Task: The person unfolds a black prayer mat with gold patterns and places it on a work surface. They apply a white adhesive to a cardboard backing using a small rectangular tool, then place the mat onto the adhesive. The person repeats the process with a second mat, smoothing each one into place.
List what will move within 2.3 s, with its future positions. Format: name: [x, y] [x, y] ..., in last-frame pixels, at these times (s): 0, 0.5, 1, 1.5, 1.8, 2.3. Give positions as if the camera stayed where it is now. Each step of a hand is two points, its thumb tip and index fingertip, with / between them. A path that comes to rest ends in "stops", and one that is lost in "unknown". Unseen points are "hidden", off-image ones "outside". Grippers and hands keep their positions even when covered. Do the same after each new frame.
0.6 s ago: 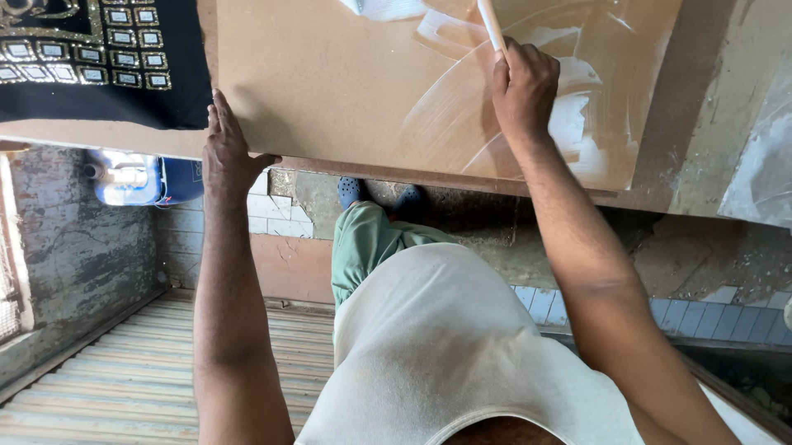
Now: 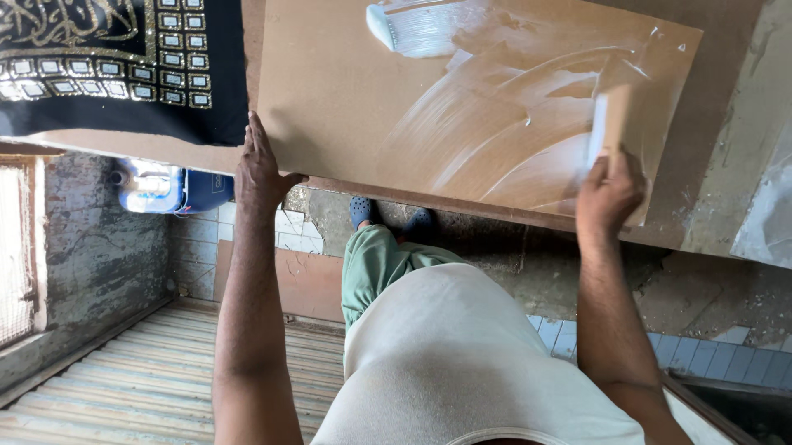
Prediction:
small rectangular wooden spreader: [613, 121] [498, 160] [360, 157] [315, 178] [413, 157] [298, 129]
left hand: [308, 180]/[246, 112] [310, 181]/[249, 112] [292, 157]/[245, 99] [280, 76]/[273, 74] [284, 79]/[277, 75] [286, 80]/[279, 75]
right hand: [592, 157]/[595, 144] [508, 196]/[511, 188] [380, 186]/[379, 178] [329, 200]/[320, 185] [388, 181]/[397, 170] [317, 158]/[321, 148]

